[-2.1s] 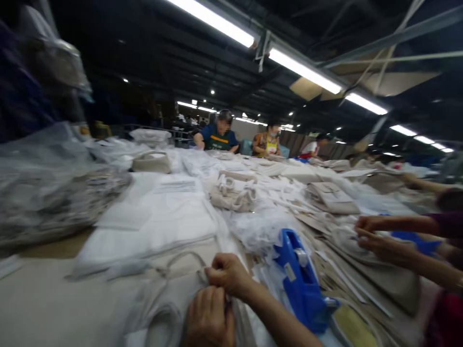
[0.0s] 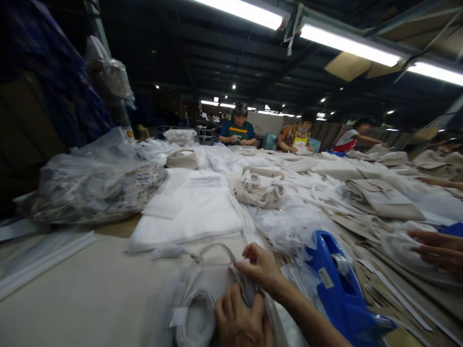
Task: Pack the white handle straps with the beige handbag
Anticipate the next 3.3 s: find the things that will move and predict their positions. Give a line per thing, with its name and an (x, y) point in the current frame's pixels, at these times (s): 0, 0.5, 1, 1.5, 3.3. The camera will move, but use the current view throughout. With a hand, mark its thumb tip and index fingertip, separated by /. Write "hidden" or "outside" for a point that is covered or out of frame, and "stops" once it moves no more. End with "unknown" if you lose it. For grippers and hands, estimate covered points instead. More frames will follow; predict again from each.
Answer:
beige handbag: (213, 323) outside outside outside (215, 312)
coiled white handle strap: (247, 292) (235, 298) (235, 299) (232, 298) (223, 310)
left hand: (258, 311)/(260, 299) (207, 294)/(208, 277) (175, 301)/(169, 287) (171, 317)/(168, 326) (215, 264)/(219, 269)
right hand: (238, 266)/(244, 259) (239, 331)/(224, 327) (234, 331)/(217, 332) (231, 329)/(215, 331) unknown

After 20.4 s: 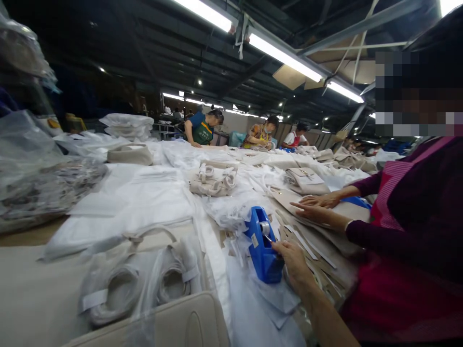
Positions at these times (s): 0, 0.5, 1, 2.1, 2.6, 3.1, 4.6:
beige handbag: (156, 328) (156, 328) outside outside outside outside outside
piece of clear tape: (270, 240) (285, 269) hidden outside hidden hidden hidden
right hand: (274, 242)/(274, 251) (282, 274)/(283, 283) unknown

